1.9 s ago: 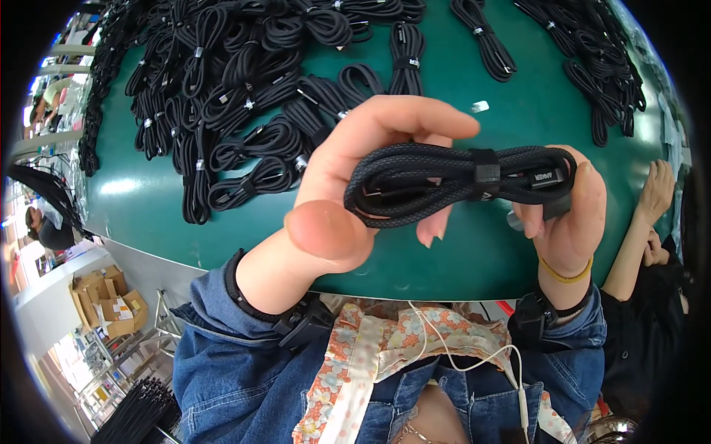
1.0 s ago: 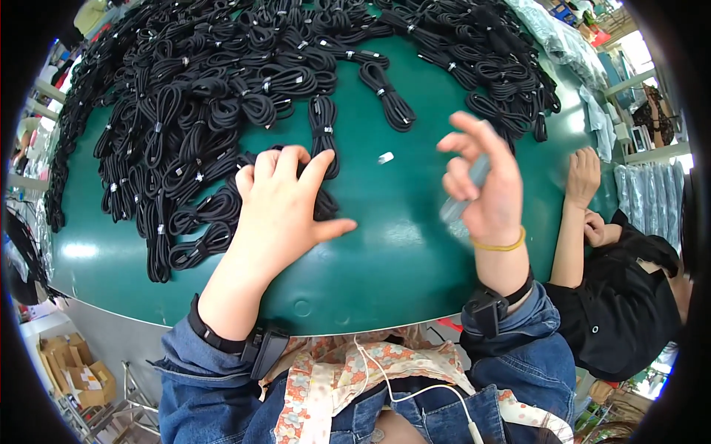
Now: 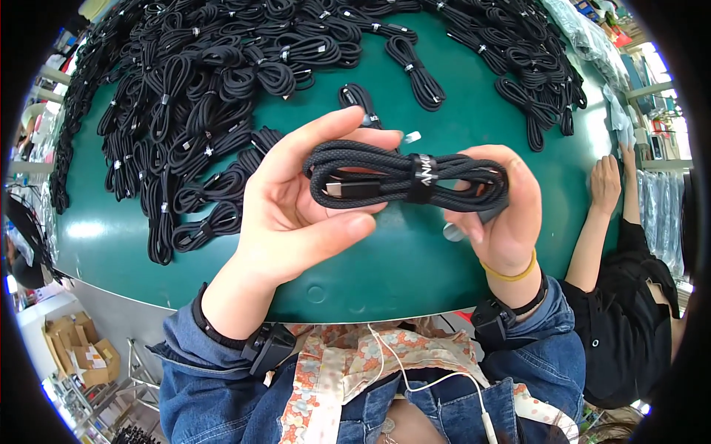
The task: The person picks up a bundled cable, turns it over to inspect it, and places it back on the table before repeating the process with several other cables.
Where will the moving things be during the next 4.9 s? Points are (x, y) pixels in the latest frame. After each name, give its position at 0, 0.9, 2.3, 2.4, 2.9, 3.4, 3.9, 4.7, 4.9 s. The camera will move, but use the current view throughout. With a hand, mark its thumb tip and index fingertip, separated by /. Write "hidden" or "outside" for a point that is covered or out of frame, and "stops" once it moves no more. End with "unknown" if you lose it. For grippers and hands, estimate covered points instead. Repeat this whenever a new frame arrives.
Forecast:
bundled black braided cable: (411, 178) (397, 194) hidden hidden hidden hidden hidden hidden hidden
bundled black braided cable: (363, 114) (363, 114) (420, 133) (418, 164) (412, 190) (414, 182) (402, 188) (387, 178) (384, 177)
small grey and white tool: (458, 228) hidden hidden (457, 234) (453, 247) (454, 243) (472, 216) (469, 205) (469, 202)
left hand: (365, 208)/(353, 102) (317, 140)/(351, 178) (338, 147)/(319, 99) (365, 178)/(339, 98) (390, 240)/(369, 124) (392, 227)/(373, 121) (373, 221)/(365, 156) (361, 204)/(344, 144) (357, 199)/(325, 129)
right hand: (512, 160)/(462, 155) (508, 193)/(465, 175) (481, 166)/(464, 171) (515, 160)/(481, 185) (523, 164)/(486, 198) (525, 156)/(486, 188) (442, 206)/(443, 169) (456, 190)/(424, 164) (454, 184)/(421, 162)

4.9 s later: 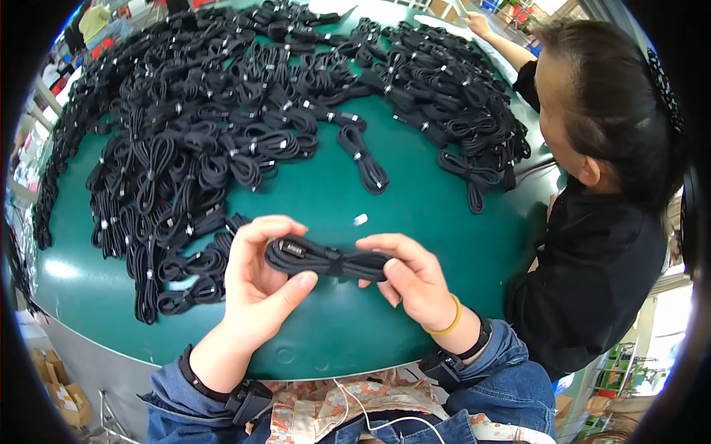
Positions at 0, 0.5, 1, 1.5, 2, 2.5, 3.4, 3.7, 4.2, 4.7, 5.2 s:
bundled black braided cable: (332, 262) (331, 253) (327, 254) (307, 247) (297, 241) (296, 243) (325, 251) (333, 253) (327, 255) (322, 252) (328, 254)
small grey and white tool: (403, 272) (402, 267) (399, 268) (388, 260) (384, 255) (382, 256) (395, 258) (397, 257) (392, 254) (393, 257) (394, 260)
left hand: (313, 278)/(287, 227) (309, 269)/(288, 214) (309, 270)/(295, 220) (296, 260)/(286, 216) (288, 252)/(273, 203) (288, 255)/(272, 204) (309, 268)/(289, 221) (321, 274)/(303, 229) (319, 280)/(301, 233) stops
right hand: (389, 260)/(364, 244) (380, 261)/(362, 239) (375, 265)/(359, 242) (361, 263)/(352, 242) (357, 260)/(350, 239) (356, 263)/(347, 244) (364, 260)/(354, 238) (368, 260)/(357, 240) (364, 258)/(351, 237) unknown

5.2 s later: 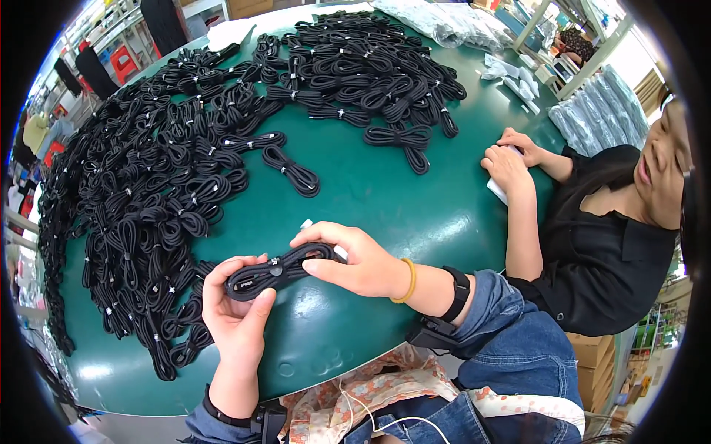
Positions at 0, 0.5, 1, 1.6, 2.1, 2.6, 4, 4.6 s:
bundled black braided cable: (278, 270) (279, 269) (278, 267) (258, 267) (256, 265) (258, 265) (264, 264) (273, 279)
small grey and white tool: (339, 253) (339, 252) (343, 245) hidden hidden hidden (325, 214) (340, 246)
left hand: (274, 294)/(240, 261) (273, 293)/(241, 261) (272, 287)/(238, 256) (257, 284)/(225, 257) (251, 282)/(221, 254) (250, 284)/(220, 255) (253, 280)/(223, 253) (259, 297)/(229, 270)
right hand: (310, 269)/(296, 250) (310, 268)/(297, 249) (324, 245)/(312, 218) (475, 134)/(495, 124) (488, 160)/(502, 159) (493, 175)/(520, 172) (296, 228)/(283, 204) (313, 253)/(297, 249)

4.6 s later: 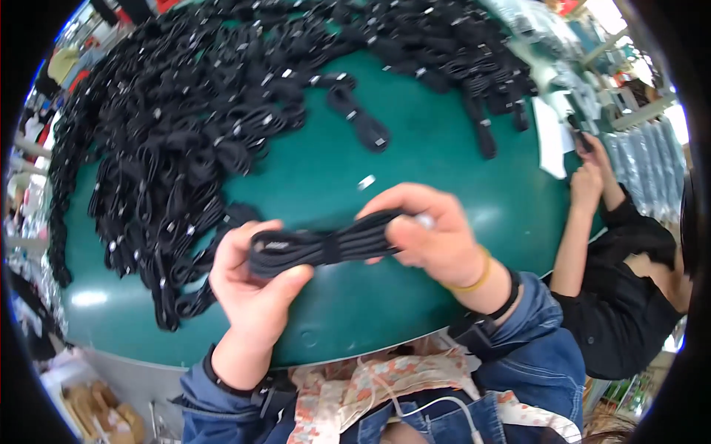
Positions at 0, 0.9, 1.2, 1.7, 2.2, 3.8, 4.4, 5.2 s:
bundled black braided cable: (329, 246) (356, 289) hidden hidden hidden hidden hidden hidden
bundled black braided cable: hidden (254, 253) (254, 253) (266, 240) (329, 258) (344, 234) hidden hidden
bundled black braided cable: hidden (252, 275) (252, 275) hidden hidden hidden (315, 240) (337, 217)
small grey and white tool: (422, 223) (404, 248) (461, 176) (400, 198) (442, 256) (420, 194) (407, 240) (433, 212)
left hand: (305, 265)/(270, 225) (181, 213)/(184, 192) (241, 245)/(259, 217) (249, 249)/(262, 217) (309, 265)/(264, 201) (271, 247)/(286, 215) (305, 260)/(302, 223) (306, 258)/(281, 203)
right hand: (391, 226)/(364, 215) (384, 250)/(370, 241) (470, 119)/(448, 107) (372, 205)/(361, 187) (398, 280)/(391, 199) (398, 243)/(396, 240) (365, 259)/(353, 198) (384, 240)/(377, 188)

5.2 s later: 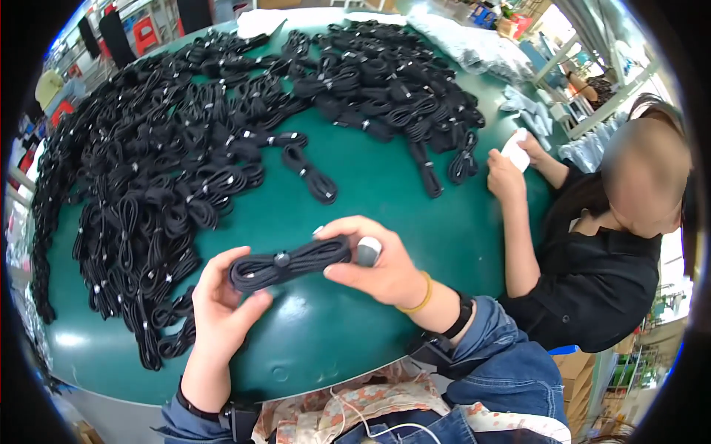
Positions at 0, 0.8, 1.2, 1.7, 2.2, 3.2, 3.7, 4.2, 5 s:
bundled black braided cable: (288, 263) (285, 287) (296, 291) (338, 165) hidden hidden hidden hidden hidden
bundled black braided cable: hidden hidden hidden hidden (183, 269) (279, 267) (296, 339) (255, 429) (294, 432)
small grey and white tool: (367, 252) (375, 259) (367, 244) (391, 226) (367, 243) (377, 266) (372, 335) (364, 270) (356, 419)
left hand: (266, 299)/(242, 254) (262, 313)/(242, 287) (273, 318)/(256, 292) (172, 258)/(163, 251) (190, 279)/(181, 263) (232, 296)/(218, 254) (296, 352)/(283, 325) (250, 436)/(236, 420) (292, 429)/(283, 422)
right hand: (327, 279)/(318, 237) (348, 257)/(323, 251) (346, 242)/(333, 264) (367, 211)/(346, 215) (356, 213)/(340, 224) (332, 298)/(316, 248) (337, 353)/(323, 322) (349, 277)/(345, 275) (334, 433)/(313, 413)

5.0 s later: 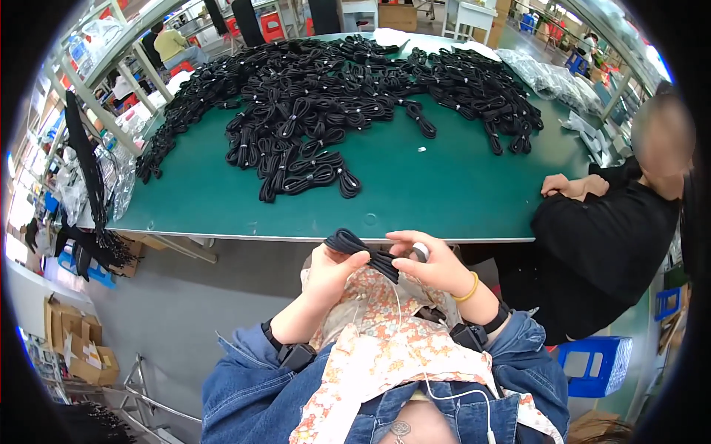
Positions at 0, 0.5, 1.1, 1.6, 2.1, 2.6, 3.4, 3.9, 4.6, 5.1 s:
bundled black braided cable: (364, 255) (289, 257) (338, 191) (394, 183) (416, 166) (408, 158) (410, 169) hidden hidden hidden
bundled black braided cable: (314, 163) (314, 163) (314, 163) (314, 163) (314, 163) (314, 163) (314, 163) (319, 164) (411, 160) (417, 166)
small grey and white tool: (419, 253) (330, 247) (407, 175) (461, 192) (472, 164) (448, 158) (438, 165) (472, 142) (455, 143) (456, 143)
left hand: (364, 254)/(360, 247) (289, 253)/(290, 240) (319, 191)/(325, 183) (379, 177)/(385, 171) (414, 161)/(410, 136) (411, 164)/(407, 153) (402, 176)/(397, 166) (319, 164)/(318, 151) (400, 166)/(393, 141) (403, 178)/(392, 157)
right hand: (397, 262)/(389, 238) (316, 247)/(317, 252) (376, 173)/(369, 187) (442, 196)/(432, 174) (450, 171)/(439, 158) (430, 168)/(422, 144) (427, 175)/(418, 175) (473, 119)/(461, 115) (437, 167)/(435, 126) (448, 148)/(440, 150)

